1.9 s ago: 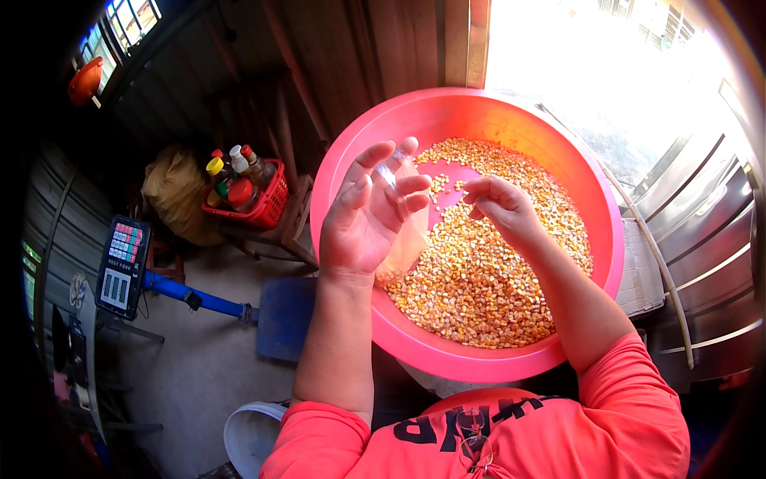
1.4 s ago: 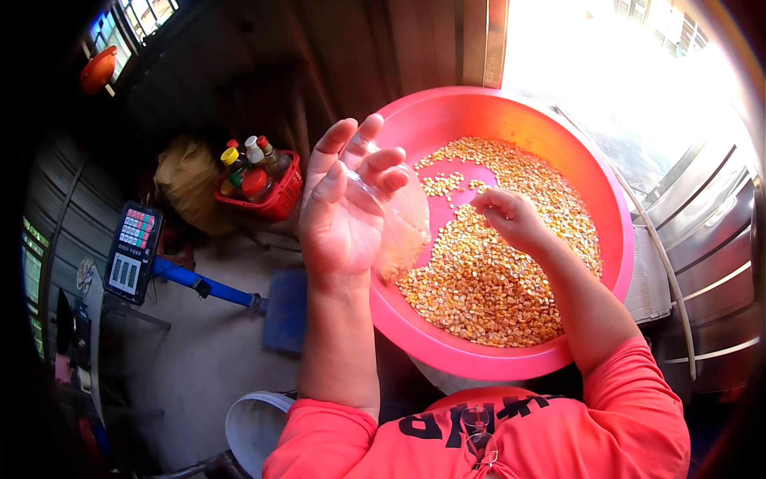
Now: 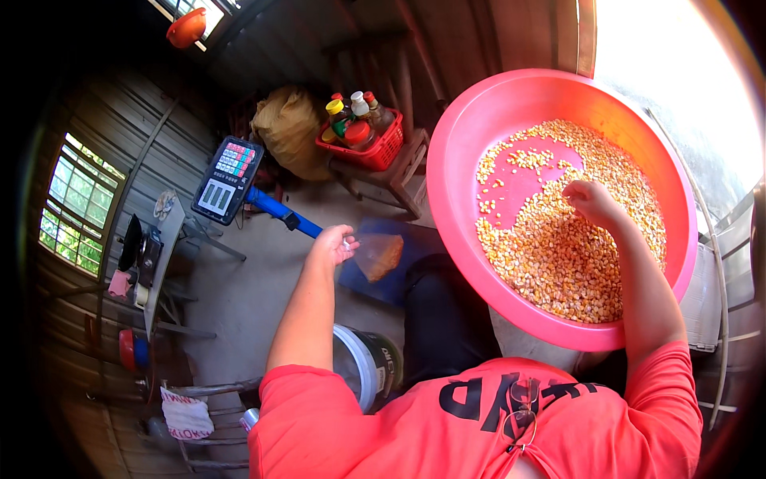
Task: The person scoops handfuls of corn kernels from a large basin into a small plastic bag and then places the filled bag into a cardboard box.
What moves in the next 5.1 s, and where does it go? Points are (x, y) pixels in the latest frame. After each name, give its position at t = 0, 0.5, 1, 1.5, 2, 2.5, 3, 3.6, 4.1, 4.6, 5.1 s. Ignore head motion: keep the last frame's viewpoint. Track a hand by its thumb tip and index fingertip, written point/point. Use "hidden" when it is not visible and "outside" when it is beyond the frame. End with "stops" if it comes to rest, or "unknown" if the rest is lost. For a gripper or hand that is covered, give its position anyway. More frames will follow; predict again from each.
clear plastic bag of corn kernels: (379, 255) (395, 268) (397, 268) (397, 268) (397, 268) (397, 268) (399, 263) (401, 265) (368, 249) (385, 158) (547, 202)
left hand: (351, 226)/(350, 228) (370, 250)/(372, 248) (449, 335)/(453, 332) (463, 340)/(464, 342) (451, 323)/(447, 326) (440, 317)/(440, 317) (411, 258)/(400, 250) (399, 254)/(402, 254) (339, 211)/(344, 209) (319, 55)/(340, 48) (527, 136)/(532, 136)
right hand: (572, 201)/(566, 196) (574, 201)/(568, 198) (574, 205)/(568, 201) (583, 207)/(576, 201) (617, 225)/(614, 222) (633, 218)/(629, 215) (636, 215)/(630, 211) (634, 220)/(631, 218) (621, 217)/(618, 214) (616, 216)/(612, 213) (613, 215)/(607, 213)

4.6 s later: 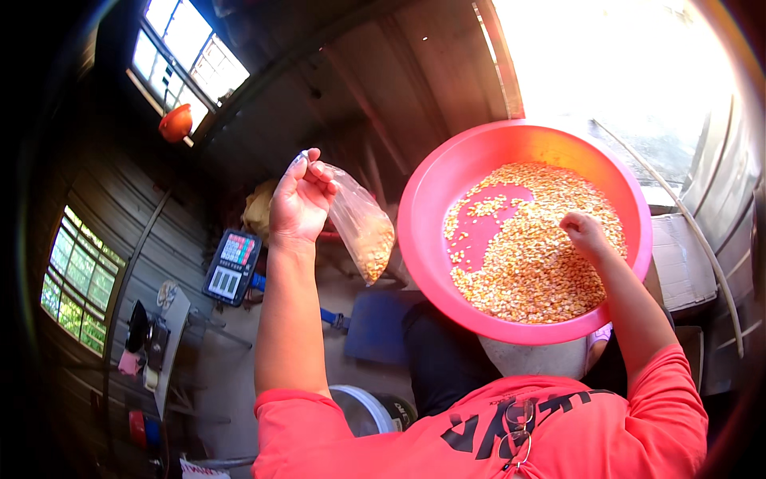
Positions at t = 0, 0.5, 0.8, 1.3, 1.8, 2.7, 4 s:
clear plastic bag of corn kernels: (364, 230) (499, 235) (511, 234) (502, 248) (504, 230) (509, 236) (494, 244)
left hand: (306, 160)/(319, 153) (471, 188)/(477, 187) (502, 213)/(508, 204) (491, 218)/(505, 204) (479, 201)/(485, 199) (480, 196)/(499, 205) (467, 194)/(477, 198)
right hand: (570, 227)/(565, 225) (566, 227)/(562, 228) (562, 235)/(558, 231) (500, 217)/(497, 209) (543, 177)/(544, 175) (519, 241)/(514, 241) (508, 260)/(505, 260)

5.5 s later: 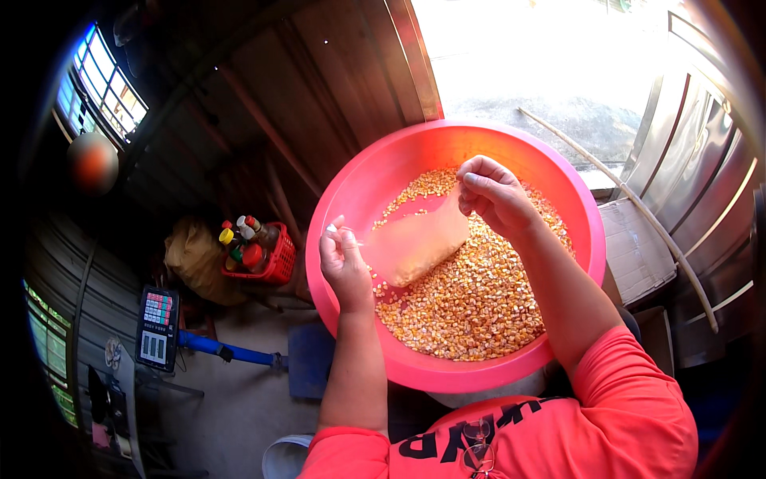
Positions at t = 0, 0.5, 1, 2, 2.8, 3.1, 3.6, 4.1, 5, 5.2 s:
clear plastic bag of corn kernels: (419, 245) (418, 266) (429, 279) (424, 276) (423, 302) (423, 297) (423, 296) (421, 285) stops
left hand: (347, 232)/(344, 222) (395, 241)/(385, 212) (425, 245)/(434, 243) (381, 228)/(407, 232) (425, 276)/(424, 271) (415, 259)/(417, 260) (416, 252)/(422, 258) (401, 243)/(403, 245) (415, 247)/(411, 246) (408, 241)/(404, 237)
right hand: (470, 175)/(465, 176) (440, 226)/(424, 225) (427, 241)/(409, 229) (419, 223)/(415, 228) (405, 259)/(407, 256) (408, 245)/(411, 243) (409, 242)/(411, 236) (425, 232)/(427, 224) (420, 255)/(423, 247) (425, 247)/(427, 243)

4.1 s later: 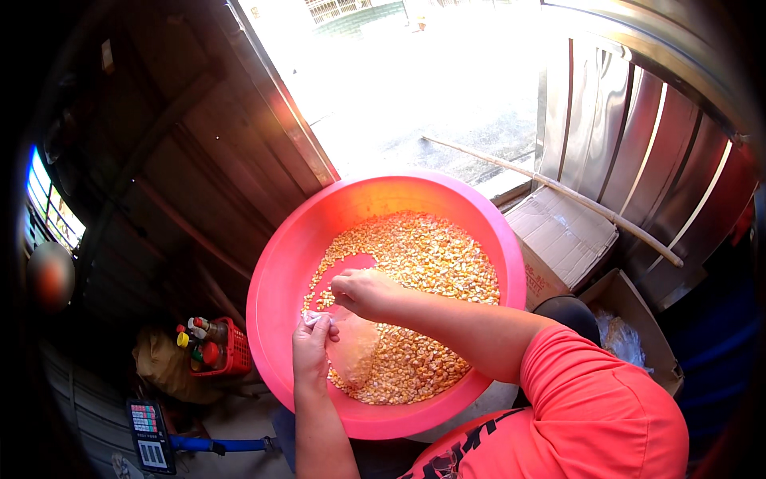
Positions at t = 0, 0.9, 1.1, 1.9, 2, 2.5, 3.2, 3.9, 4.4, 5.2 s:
clear plastic bag of corn kernels: (353, 347) (352, 353) (350, 352) (415, 262) (481, 229) (628, 278) (621, 318) (606, 318) (604, 329) (601, 330)
left hand: (325, 315)/(327, 316) (337, 316)/(333, 316) (329, 313)/(325, 310) (314, 307)/(316, 305) (315, 308)/(317, 306) (311, 310)/(313, 308) (317, 321)/(319, 322) (319, 328)/(321, 328) (322, 330)/(324, 331) (322, 335)/(323, 336)
right hand: (340, 301)/(340, 292) (343, 322)/(343, 314) (345, 314)/(345, 310) (434, 192)/(437, 190) (498, 165)/(500, 162) (641, 249)/(642, 249) (639, 305)/(640, 306) (624, 309)/(625, 308) (627, 332)/(628, 331) (624, 330)/(624, 331)

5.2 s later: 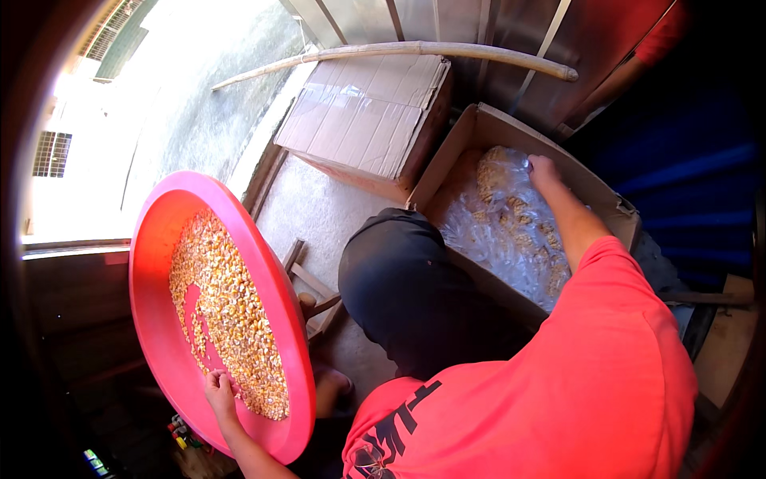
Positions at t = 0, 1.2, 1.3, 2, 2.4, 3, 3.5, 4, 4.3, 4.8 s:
left hand: (221, 373)/(223, 373) (231, 362)/(232, 359) (218, 359)/(218, 356) outside (401, 472)/(404, 469) (390, 436)/(393, 431) (399, 444)/(401, 439) (372, 437)/(376, 432) (374, 441)/(378, 436) (390, 478)/(396, 476)
right hand: (531, 165)/(532, 165) (528, 198)/(520, 188) (510, 207)/(504, 202) (489, 171)/(484, 172) (362, 94)/(342, 92) (286, 333)/(282, 338) (287, 333)/(284, 337) (287, 340)/(285, 338) (288, 339)/(285, 337) (285, 343)/(281, 343)

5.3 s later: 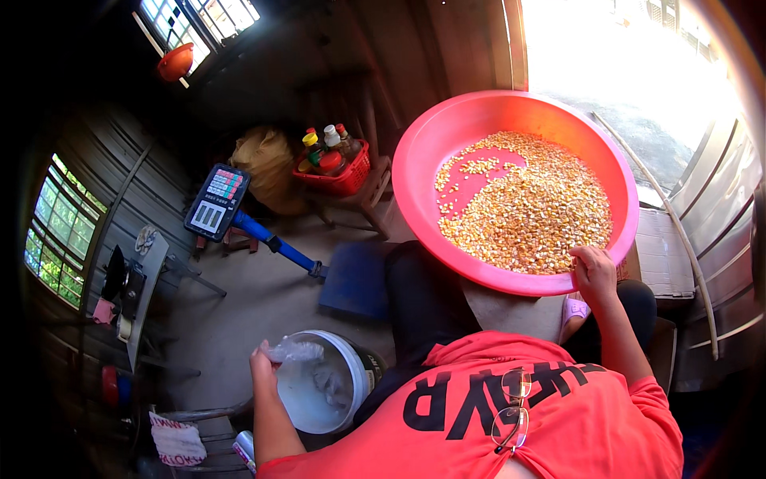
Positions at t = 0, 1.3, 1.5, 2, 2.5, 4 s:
empty clear plastic bag: (296, 352) (486, 148) (493, 162) (484, 182) (461, 209) (469, 166)
left hand: (263, 340)/(269, 342) (462, 142)/(461, 157) (475, 157)/(466, 173) (455, 168)/(445, 169) (453, 159)/(454, 165) (414, 152)/(416, 152)
right hand: (579, 258)/(576, 255) (578, 229)/(570, 230) (538, 162)/(518, 171) (518, 155)/(514, 152) (485, 203)/(468, 198) (531, 188)/(516, 180)

